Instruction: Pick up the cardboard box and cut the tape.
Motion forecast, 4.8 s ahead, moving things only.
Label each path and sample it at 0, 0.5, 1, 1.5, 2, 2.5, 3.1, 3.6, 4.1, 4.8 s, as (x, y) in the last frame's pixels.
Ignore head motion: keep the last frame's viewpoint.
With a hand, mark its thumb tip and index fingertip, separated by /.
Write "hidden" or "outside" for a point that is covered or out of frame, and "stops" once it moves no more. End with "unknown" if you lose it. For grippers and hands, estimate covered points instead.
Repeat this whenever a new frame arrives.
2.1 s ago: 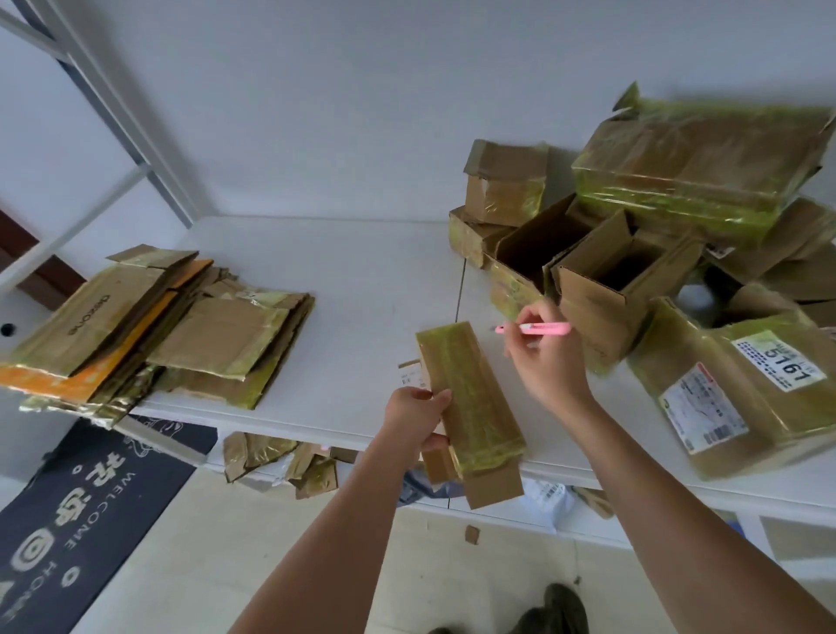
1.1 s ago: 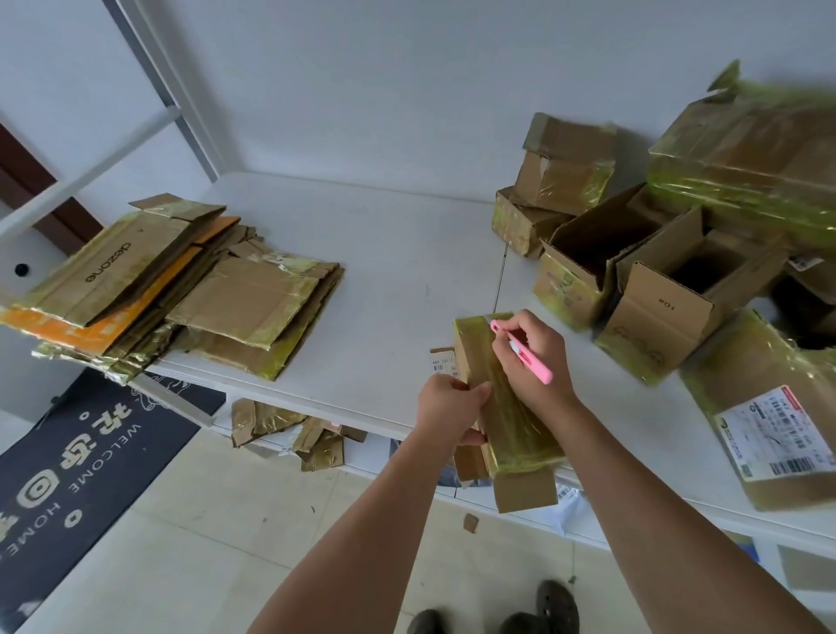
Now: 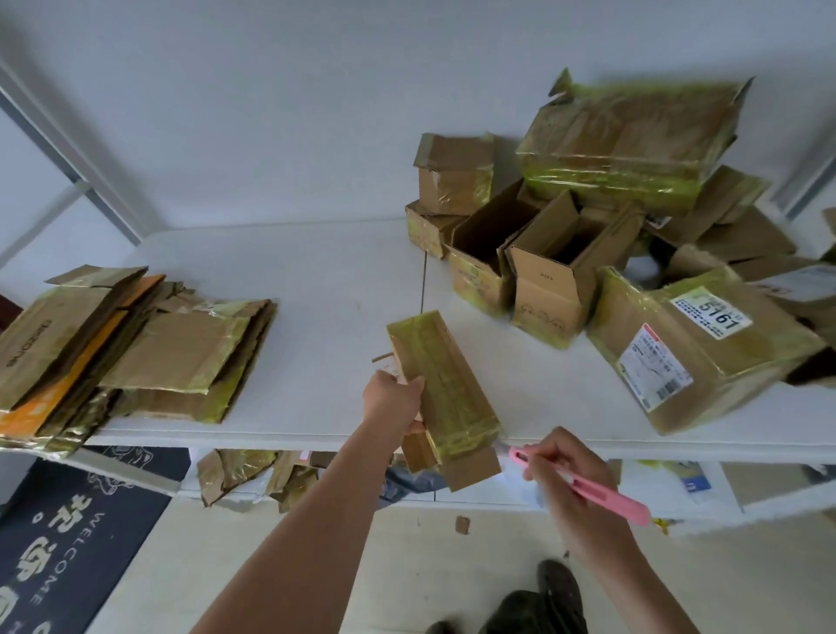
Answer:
small narrow taped cardboard box: (443, 391) (469, 405) (433, 374) stops
pink utility knife: (581, 485) (592, 461) (570, 406) (543, 415) (528, 435) (536, 409) (539, 453) (534, 433) (537, 417) (533, 421)
left hand: (420, 375)/(399, 382) (470, 400)/(461, 345) (466, 384)/(428, 334) (443, 391)/(433, 336) stops
right hand: (531, 458)/(533, 470) (566, 425)/(557, 428) (543, 375)/(537, 376) (517, 376)/(517, 385) (505, 398)/(509, 407) (512, 369)/(515, 381) (513, 411)/(511, 419) (507, 395)/(508, 406) (517, 380)/(516, 388) (513, 384)/(512, 391)

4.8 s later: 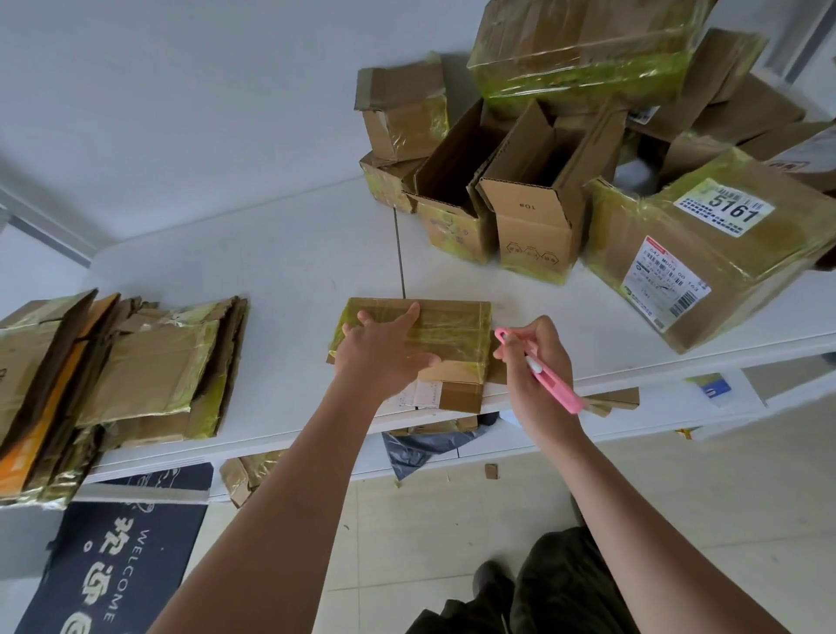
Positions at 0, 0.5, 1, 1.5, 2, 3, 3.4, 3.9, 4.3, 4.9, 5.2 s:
small narrow taped cardboard box: (421, 346) (418, 338) (423, 353) (428, 353) (439, 326) (434, 340) stops
pink utility knife: (538, 370) (569, 403) (571, 389) (551, 406) (567, 350) (554, 335) (564, 392) (556, 368) (557, 373) (558, 386) (589, 353)
left hand: (439, 357)/(414, 300) (441, 344)/(398, 310) (436, 318)/(378, 324) (390, 329)/(358, 297) (462, 336)/(431, 280) (467, 356)/(440, 291) (469, 356)/(439, 291) (468, 353)/(439, 290) (469, 353)/(438, 290) (467, 358)/(440, 292) (454, 362)/(440, 295)
right hand: (510, 334)/(510, 342) (529, 362)/(530, 377) (534, 346)/(536, 356) (522, 361)/(525, 366) (534, 314)/(535, 321) (520, 311)/(527, 325) (523, 356)/(534, 367) (519, 342)/(526, 352) (524, 342)/(531, 352) (521, 355)/(527, 363) (548, 329)/(552, 331)

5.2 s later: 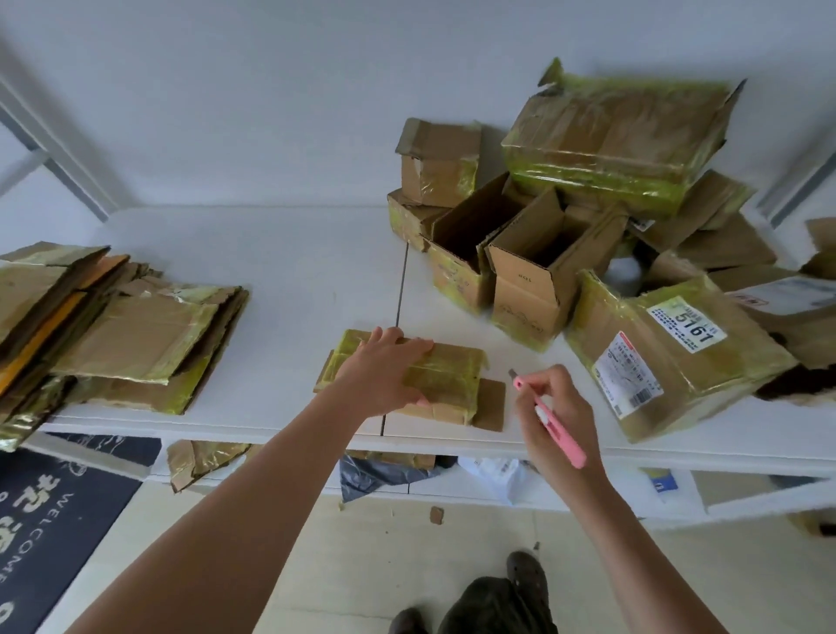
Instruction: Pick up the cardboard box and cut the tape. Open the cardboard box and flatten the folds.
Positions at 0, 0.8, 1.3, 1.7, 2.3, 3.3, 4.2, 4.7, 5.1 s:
small narrow taped cardboard box: (413, 375) (365, 395) (361, 407) (367, 405) (380, 399) (384, 367) (397, 383) (350, 404) (355, 417)
pink utility knife: (549, 421) (509, 391) stops
left hand: (429, 399)/(430, 334) (328, 380)/(282, 343) (349, 406)/(325, 400) (350, 407)/(324, 396) (349, 408)/(327, 391) (336, 390)/(271, 359) (336, 400)/(315, 388) (277, 478)/(293, 446) (261, 426)/(250, 394)
right hand: (519, 390)/(522, 393) (378, 398)/(375, 362) (345, 424)/(362, 375) (358, 420)/(365, 380) (410, 397)/(399, 382) (434, 368)/(427, 356) (415, 393)/(468, 346) (454, 430)/(401, 395) (391, 412)/(407, 419)

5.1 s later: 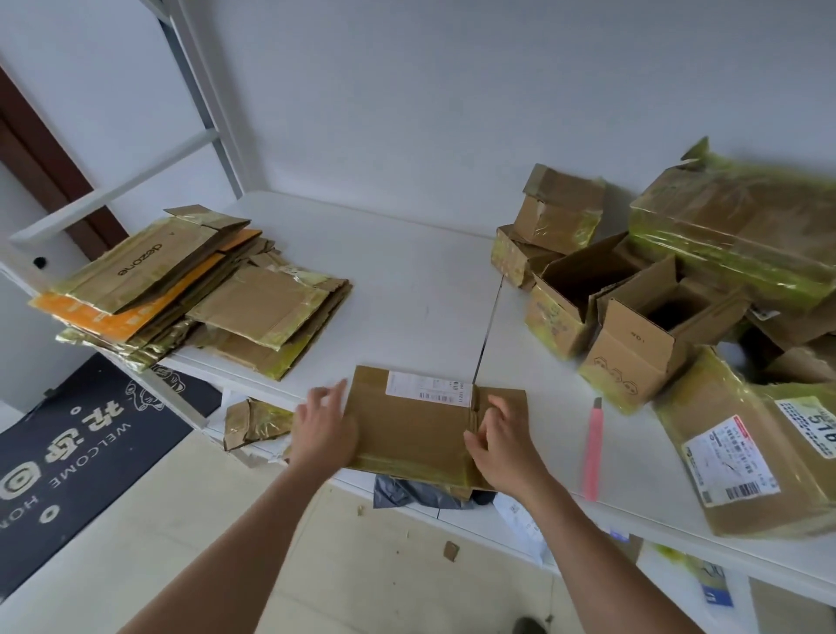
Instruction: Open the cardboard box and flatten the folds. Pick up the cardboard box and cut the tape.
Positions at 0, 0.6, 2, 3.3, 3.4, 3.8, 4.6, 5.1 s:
small narrow taped cardboard box: (425, 427) (433, 430) (153, 261) stops
taped cardboard box with dark print: (573, 295) (573, 295) (573, 295) (573, 295) (573, 295) (574, 299) (447, 298) (467, 385)
left hand: (346, 410)/(341, 378) (391, 421)/(375, 383) (108, 296)/(100, 284) (219, 311)/(197, 269) (287, 315)/(268, 267) (444, 362)/(440, 307) (404, 286)/(415, 274) (459, 357)/(444, 365)
right hand: (466, 432)/(480, 443) (458, 429)/(471, 402) (184, 249)/(206, 232) (259, 277)/(293, 247) (358, 301)/(378, 265) (565, 332)/(557, 288) (545, 252)/(536, 225) (491, 373)/(507, 344)

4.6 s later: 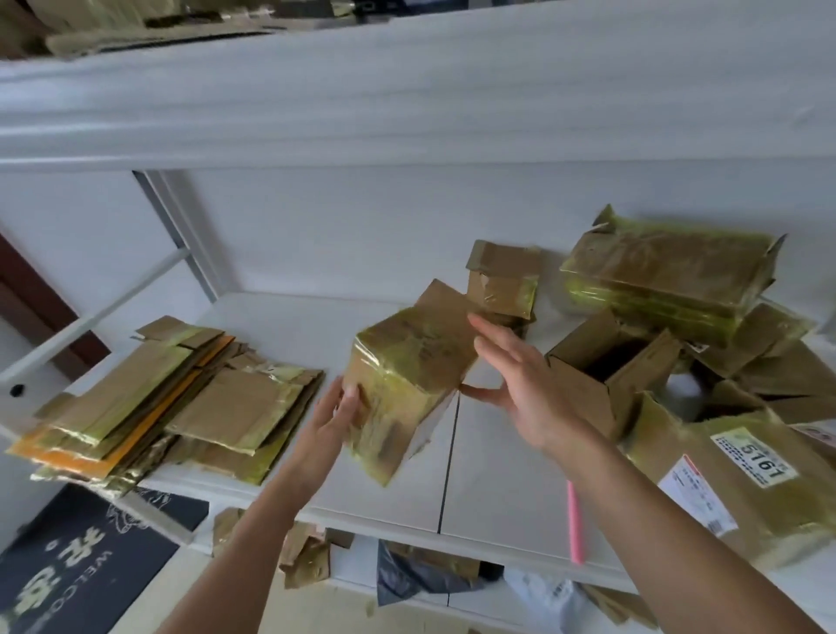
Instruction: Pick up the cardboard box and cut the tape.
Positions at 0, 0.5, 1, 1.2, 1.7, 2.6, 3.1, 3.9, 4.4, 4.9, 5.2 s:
pink utility knife: (575, 520) (575, 520) (575, 520) (575, 520) (553, 507) (495, 424) (488, 438) (513, 560) (533, 612) outside (569, 610)
taped cardboard box with dark print: (408, 379) (443, 458) (460, 471) (462, 473) (481, 479) (486, 480) (488, 479) (482, 479) (484, 478) (483, 482) (472, 484)
left hand: (357, 384)/(369, 368) (423, 438)/(413, 445) (439, 460)/(438, 470) (440, 462)/(434, 474) (457, 472)/(448, 489) (457, 471)/(442, 483) (455, 469)/(442, 482) (454, 470)/(443, 482) (450, 472)/(442, 481) (451, 471)/(420, 444) (456, 483)/(447, 389)
right hand: (474, 336)/(465, 312) (455, 449)/(469, 416) (475, 482)/(486, 433) (504, 480)/(494, 447) (557, 507)/(558, 497) (475, 405)/(482, 412) (474, 419)/(479, 423) (488, 514)/(498, 537) unknown

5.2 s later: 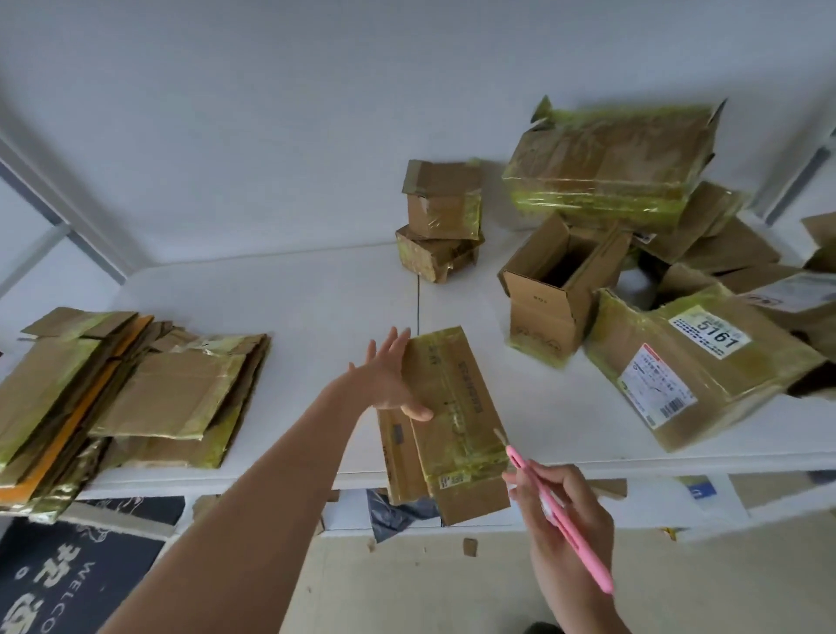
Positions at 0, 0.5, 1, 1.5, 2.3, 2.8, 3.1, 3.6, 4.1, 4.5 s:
pink utility knife: (558, 516) (548, 503) (553, 414) (555, 424) (557, 457) (577, 450) (599, 412) (550, 400) (555, 412) (554, 413)
taped cardboard box with dark print: (447, 416) (437, 432) (424, 420) stops
left hand: (429, 419)/(405, 327) (427, 432)/(379, 360) (434, 400)/(416, 351) (452, 433)/(427, 365) (449, 432)/(424, 367) (452, 430)/(425, 365) stops
right hand: (517, 470)/(523, 477) (529, 465)/(533, 459) (531, 385)/(525, 391) (524, 397)/(515, 395) (523, 425)/(516, 439) (536, 424)/(526, 442) (569, 385)/(559, 387) (524, 376)/(512, 383) (524, 388)/(515, 398) (529, 382)/(516, 388)

